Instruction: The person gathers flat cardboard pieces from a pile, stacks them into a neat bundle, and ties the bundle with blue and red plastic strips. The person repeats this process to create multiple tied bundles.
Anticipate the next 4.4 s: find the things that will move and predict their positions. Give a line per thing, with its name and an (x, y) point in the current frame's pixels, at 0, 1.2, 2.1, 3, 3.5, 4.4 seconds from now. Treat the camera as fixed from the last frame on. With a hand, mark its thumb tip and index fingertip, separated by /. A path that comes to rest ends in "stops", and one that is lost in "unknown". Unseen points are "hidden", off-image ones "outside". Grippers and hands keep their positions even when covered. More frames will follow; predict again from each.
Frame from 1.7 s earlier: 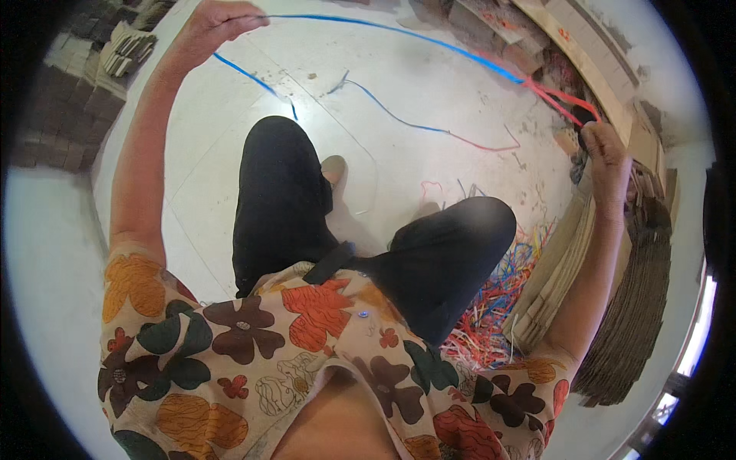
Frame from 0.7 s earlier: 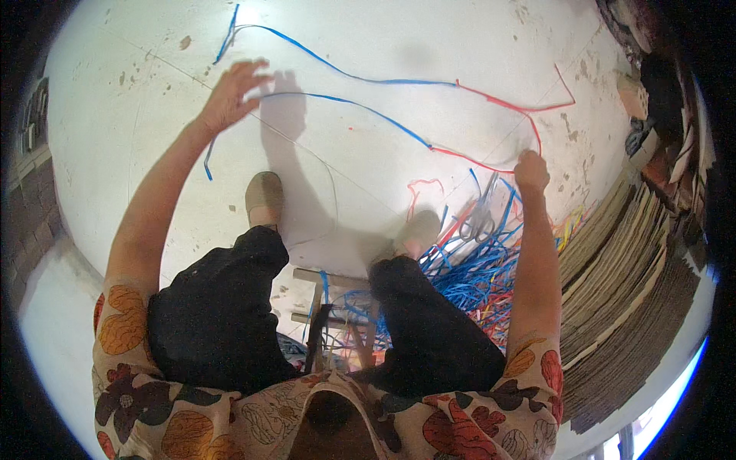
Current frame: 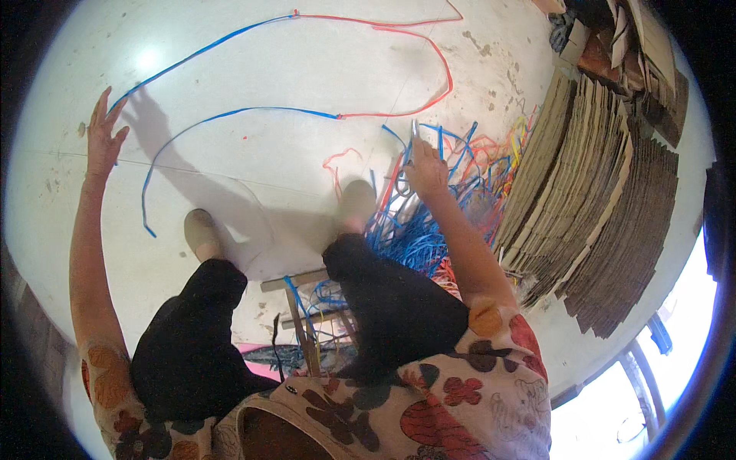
thick stack of flat cardboard pieces: (630, 236) (630, 236) (618, 232) (640, 258) (668, 269) hidden
left hand: (119, 130)/(122, 97) (644, 234)/(650, 226) (596, 179)/(591, 183) (662, 242)/(657, 250) (658, 254)/(654, 265) unknown
right hand: (406, 166)/(412, 143) (574, 279)/(567, 249) (593, 241)/(586, 217) (592, 239)/(589, 224) unknown

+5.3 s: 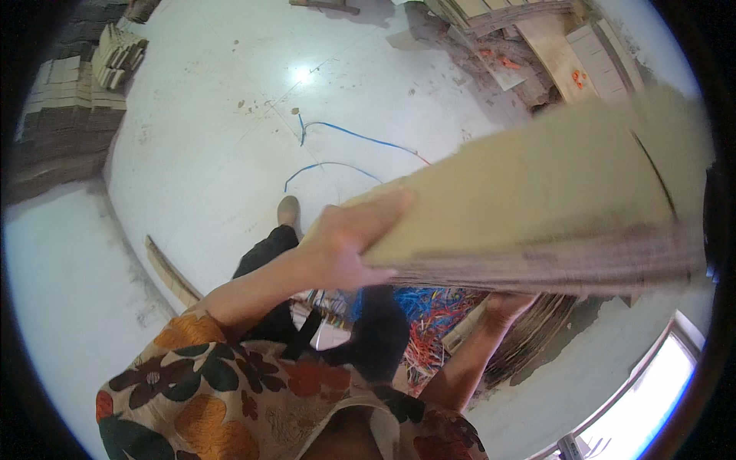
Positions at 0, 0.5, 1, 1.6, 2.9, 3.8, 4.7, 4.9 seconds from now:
thick stack of flat cardboard pieces: (517, 213) (358, 159) (364, 166) (368, 169) (363, 169) (361, 172) (364, 170) (374, 174)
left hand: (396, 268)/(409, 198) (314, 172)/(316, 158) (338, 181)/(329, 153) (341, 181)/(340, 156) (337, 178)/(336, 159) (337, 177)/(337, 159) (338, 178)/(334, 156) (347, 179)/(327, 148)
right hand: (531, 281)/(542, 249) (411, 169)/(409, 170) (401, 173)/(409, 166) (397, 175)/(417, 161) (373, 159)/(370, 150) (362, 152)/(375, 138) (381, 163)/(388, 146) (419, 190)/(444, 181)

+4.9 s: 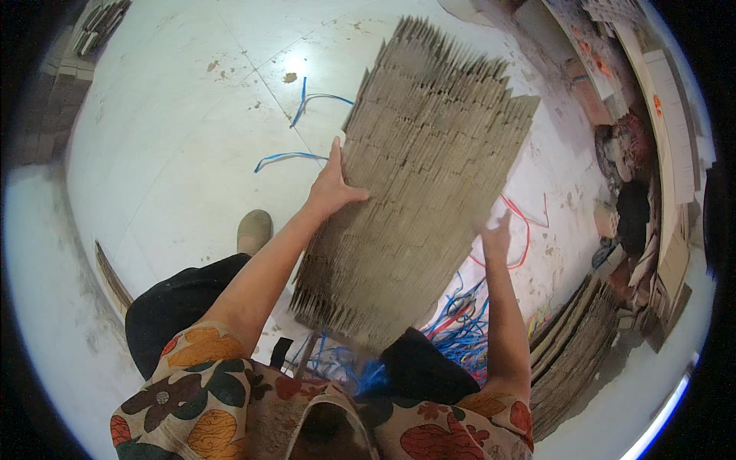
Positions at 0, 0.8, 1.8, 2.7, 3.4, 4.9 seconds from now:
thick stack of flat cardboard pieces: (411, 190) (398, 190) (502, 195) (464, 135) (471, 138) (410, 198)
left hand: (368, 196)/(335, 140) (349, 194)/(346, 175) (336, 50)/outside (359, 156)/(336, 72) (374, 150)/(357, 86) (387, 210)/(357, 148)
right hand: (474, 221)/(506, 209) (458, 215)/(442, 204) (685, 202)/(673, 135) (598, 153)/(568, 114) (592, 162)/(567, 128) (451, 204)/(479, 187)

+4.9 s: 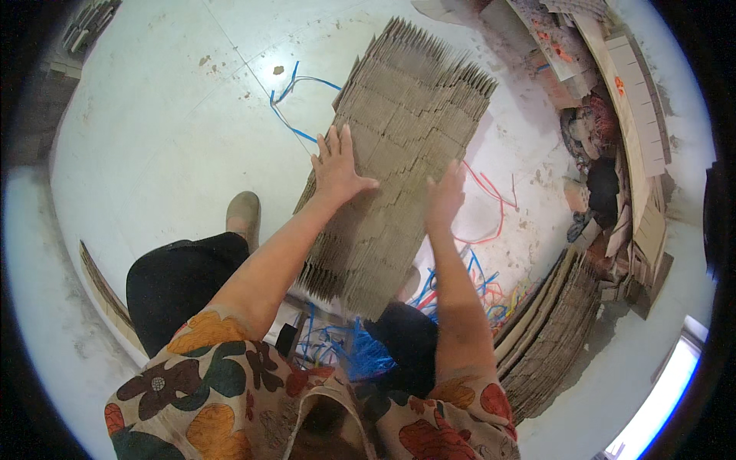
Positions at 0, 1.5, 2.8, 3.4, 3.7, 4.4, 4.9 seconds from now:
left hand: (371, 183)/(343, 127) (380, 200)/(367, 140) (379, 199)/(368, 142) (372, 192)/(366, 144) unknown
right hand: (428, 178)/(453, 163) (393, 219)/(415, 198) (404, 186)/(422, 168) (393, 196)/(426, 176) (391, 194)/(430, 174) (404, 201)/(437, 176) (403, 201)/(434, 178)

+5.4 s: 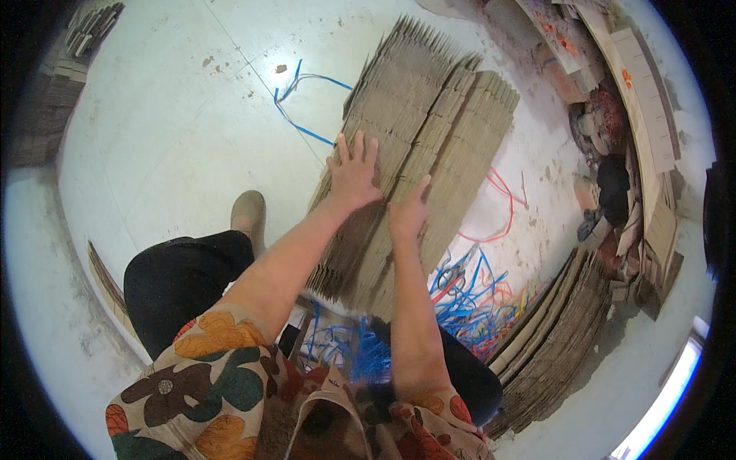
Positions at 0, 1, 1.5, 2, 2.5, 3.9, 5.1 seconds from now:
thick stack of flat cardboard pieces: (408, 172) (388, 170) (388, 173) (394, 167) (393, 166) (393, 166) (388, 171)
left hand: (374, 195)/(372, 141) (355, 161)/(343, 127) (353, 182)/(340, 146) stops
right hand: (392, 203)/(432, 178) (421, 193)/(424, 184) (415, 214)/(420, 200) (491, 117)/(491, 123) (487, 107)/(495, 106) (469, 88)/(474, 92) (453, 75)/(466, 82)

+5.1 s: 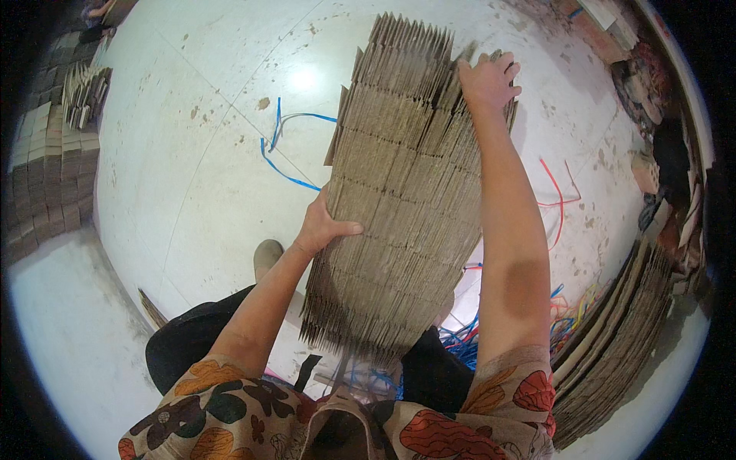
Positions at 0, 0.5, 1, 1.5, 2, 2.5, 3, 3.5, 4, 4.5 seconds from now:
blue and red plastic strip: (322, 117) (322, 117) (322, 117) (322, 117) (322, 117) (322, 117) (322, 117) (322, 117) (322, 117) (346, 132)
thin bunch of flat cardboard pieces: hidden hidden hidden hidden hidden hidden (292, 156) (233, 140) (212, 208) (204, 202)
right hand: (460, 58)/(481, 62) (444, 59)/(469, 56) (454, 67)/(425, 44) (442, 64)/(409, 41) (436, 59)/(415, 45) (431, 51)/(394, 36) (429, 56)/(414, 38) (343, 195)/(356, 168) (343, 194)/(357, 180) (342, 195)/(356, 185)

